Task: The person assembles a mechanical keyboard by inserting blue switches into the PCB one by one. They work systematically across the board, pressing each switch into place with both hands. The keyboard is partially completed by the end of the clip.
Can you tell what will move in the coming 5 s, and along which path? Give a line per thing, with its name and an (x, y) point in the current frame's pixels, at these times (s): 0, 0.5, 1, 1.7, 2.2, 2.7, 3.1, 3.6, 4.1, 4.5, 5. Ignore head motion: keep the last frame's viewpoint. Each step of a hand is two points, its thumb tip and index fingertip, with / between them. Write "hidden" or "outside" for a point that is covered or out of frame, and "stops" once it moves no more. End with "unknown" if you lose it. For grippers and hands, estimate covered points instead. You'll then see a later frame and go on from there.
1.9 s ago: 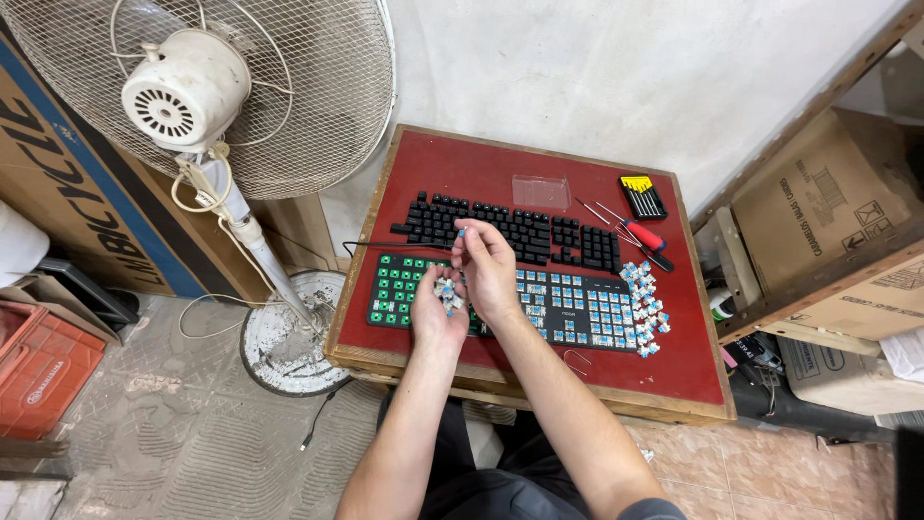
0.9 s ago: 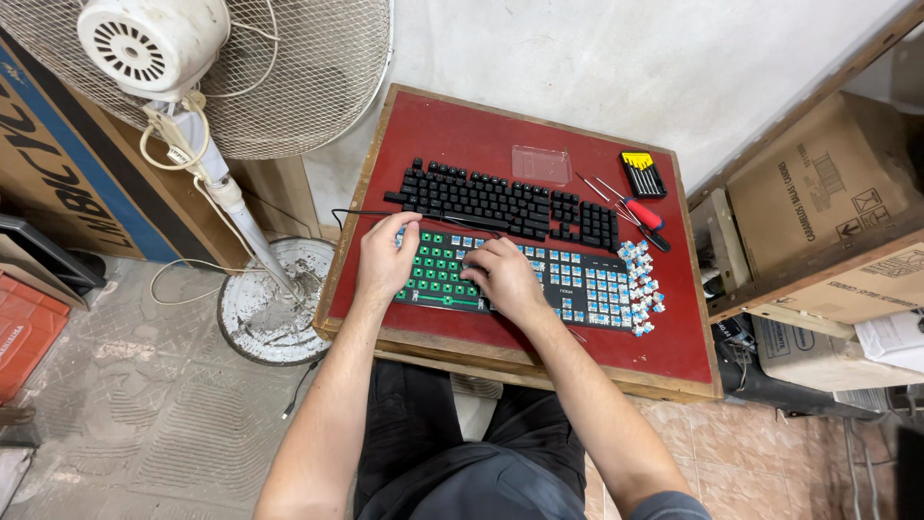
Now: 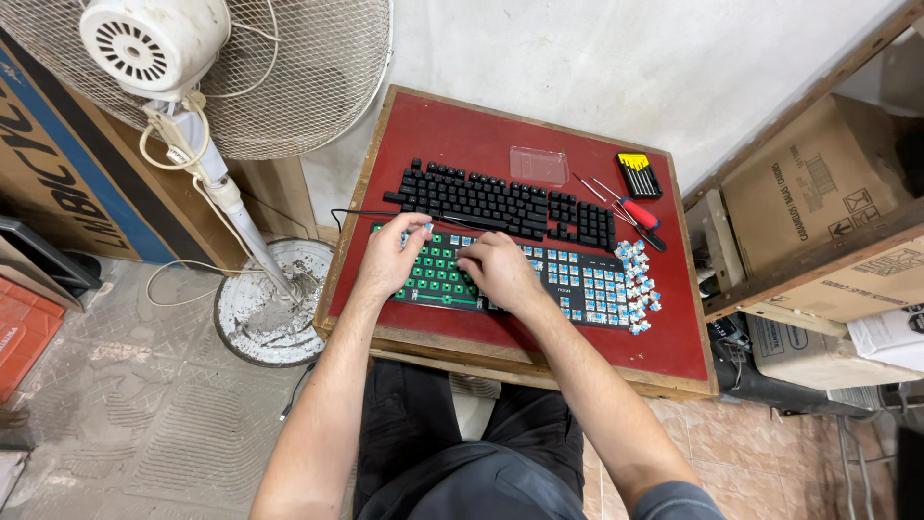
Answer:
blue keyboard switch: (427, 228) (437, 237) (445, 247) hidden hidden (444, 263) (454, 248) hidden hidden hidden hidden
right hand: (461, 261)/(460, 255) (438, 241)/(436, 230) (451, 252)/(450, 245) (456, 270)/(460, 267) (455, 270)/(459, 267) (450, 267)/(452, 259) (455, 258)/(452, 244) (451, 255)/(451, 253) (452, 257)/(450, 255) (470, 261)/(459, 268) (473, 268)/(457, 271)

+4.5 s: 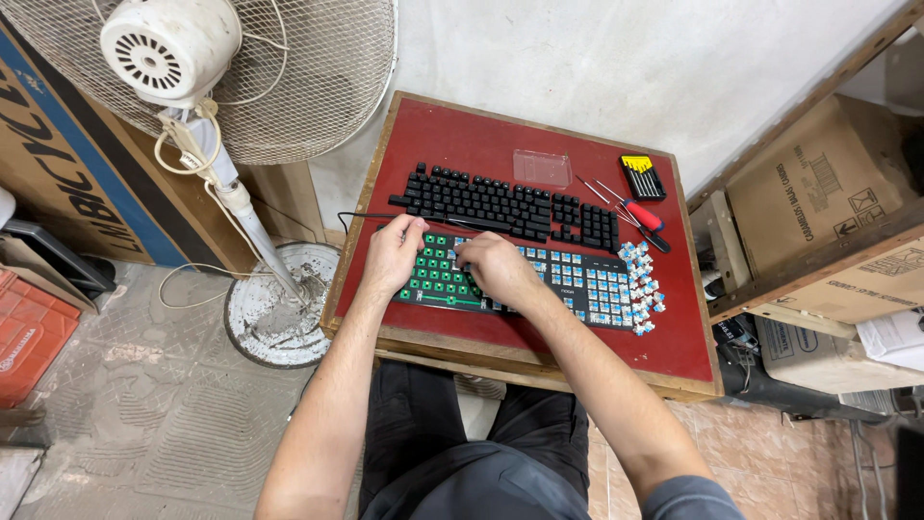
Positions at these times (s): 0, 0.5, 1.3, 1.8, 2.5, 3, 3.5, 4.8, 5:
blue keyboard switch: hidden hidden (418, 242) (427, 242) (434, 254) hidden hidden hidden hidden
left hand: (419, 221)/(427, 229) (421, 222)/(424, 227) (444, 258)/(436, 241) (440, 250)/(440, 245) (441, 263)/(442, 258) (434, 235)/(433, 234) (436, 236)/(437, 238) (455, 224)/(455, 233) (457, 223)/(455, 230)
right hand: (472, 260)/(461, 267) (475, 267)/(460, 270) (473, 246)/(464, 241) stops

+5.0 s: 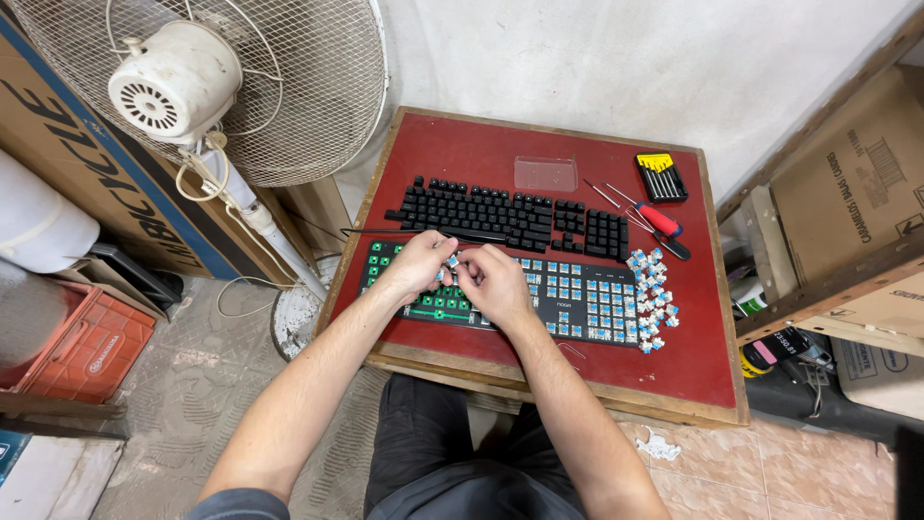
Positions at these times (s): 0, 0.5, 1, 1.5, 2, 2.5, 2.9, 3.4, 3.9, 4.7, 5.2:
blue keyboard switch: (452, 261) (452, 263) (457, 258) (432, 257) hidden hidden hidden hidden hidden hidden hidden
left hand: (453, 241)/(455, 248) (454, 241)/(455, 250) (445, 261)/(453, 256) (426, 263)/(428, 261) (425, 266)/(426, 266) (440, 265)/(435, 252) (457, 273)/(462, 245) (459, 264)/(464, 253) (448, 260)/(452, 253) (418, 254)/(418, 253) (426, 240)/(421, 247)

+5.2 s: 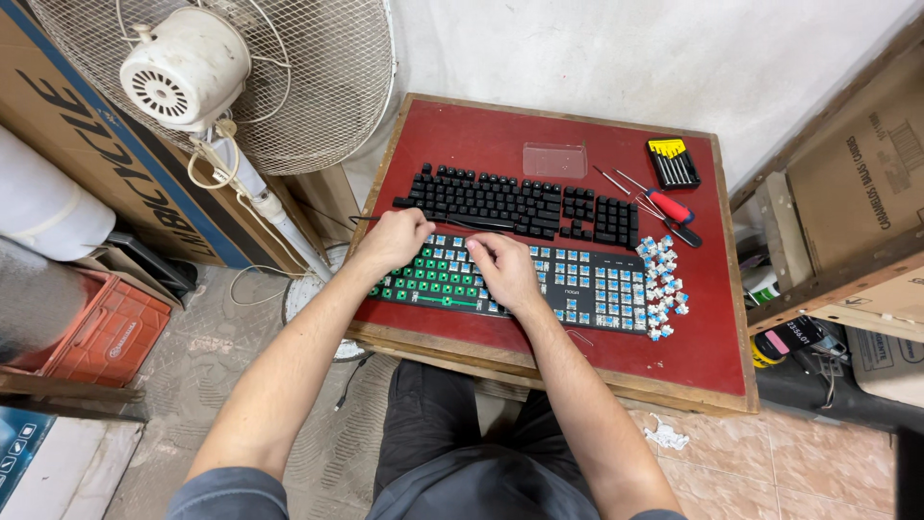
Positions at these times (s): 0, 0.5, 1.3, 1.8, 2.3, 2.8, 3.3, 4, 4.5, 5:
blue keyboard switch: hidden (458, 241) (460, 250) (421, 252) hidden hidden hidden hidden hidden hidden
blue keyboard switch: hidden hidden hidden hidden hidden hidden (449, 258) (468, 248) (424, 247) hidden
left hand: (432, 226)/(427, 233) (453, 212)/(458, 235) (455, 249)/(467, 237) (423, 258)/(427, 254) (427, 266)/(431, 264) (441, 261)/(435, 258) (467, 232)/(470, 234) (461, 251)/(469, 240) (419, 250)/(421, 247) (424, 252)/(427, 253)
right hand: (469, 241)/(464, 238) (455, 263)/(462, 246) (466, 245)/(465, 246) (468, 244)/(467, 241) (467, 246)/(466, 244) (467, 247)/(466, 246) (462, 259)/(465, 245) (472, 247)/(464, 246) stops

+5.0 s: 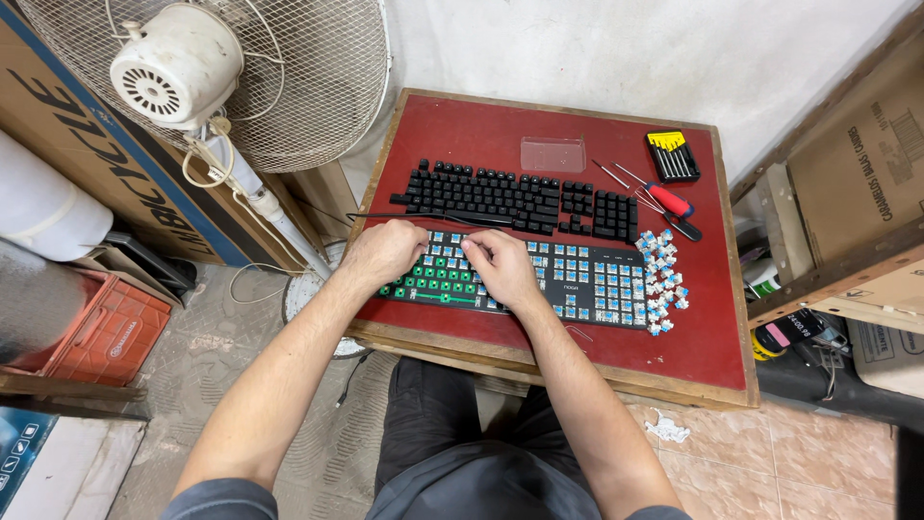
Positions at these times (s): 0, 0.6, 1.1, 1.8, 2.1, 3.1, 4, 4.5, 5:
handful of blue switches: hidden (423, 249) hidden hidden hidden (440, 239) hidden hidden hidden
blue keyboard switch: hidden hidden (455, 257) (406, 240) hidden hidden hidden hidden hidden
blue keyboard switch: hidden hidden hidden hidden hidden hidden (467, 243) (441, 261) hidden
left hand: (421, 250)/(424, 251) (426, 194)/(444, 229) (462, 208)/(466, 232) (425, 250)/(429, 244) (417, 257)/(417, 252) (417, 179)/(449, 200) (457, 254)/(464, 241) (436, 261)/(437, 259) (435, 262)/(439, 263)
right hand: (465, 242)/(461, 242) (461, 247)/(460, 241) (457, 262)/(457, 252) (466, 242)/(464, 237) (466, 244)/(464, 239) (456, 261)/(465, 248) (469, 249)/(466, 249) stops

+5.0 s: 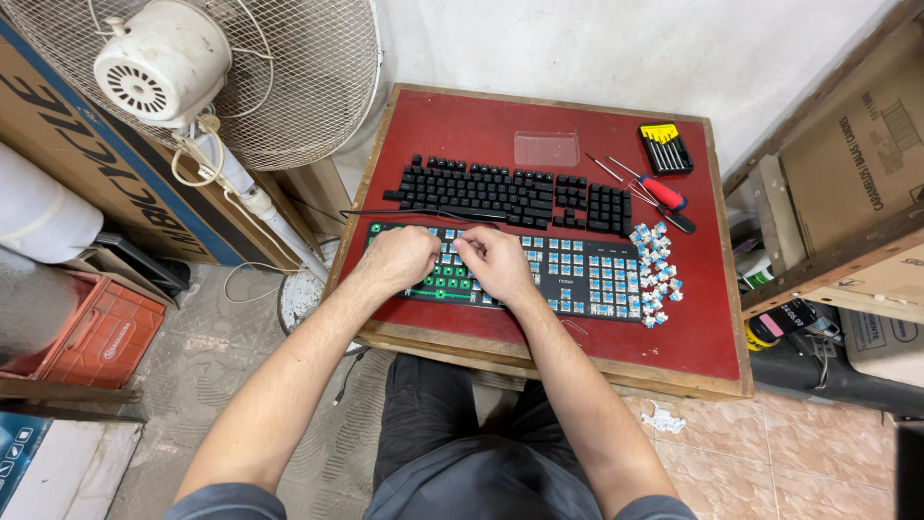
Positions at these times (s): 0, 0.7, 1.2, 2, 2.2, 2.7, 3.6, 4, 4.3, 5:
blue keyboard switch: hidden (452, 240) (460, 239) (409, 232) hidden hidden hidden hidden hidden hidden
left hand: (429, 257)/(433, 259) (439, 222)/(440, 218) (456, 222)/(456, 234) (404, 233)/(405, 231) (409, 232)/(410, 232) (411, 231)/(408, 232) (408, 232)/(411, 232) (425, 216)/(428, 198) (460, 226)/(464, 211) (413, 222)/(417, 216)

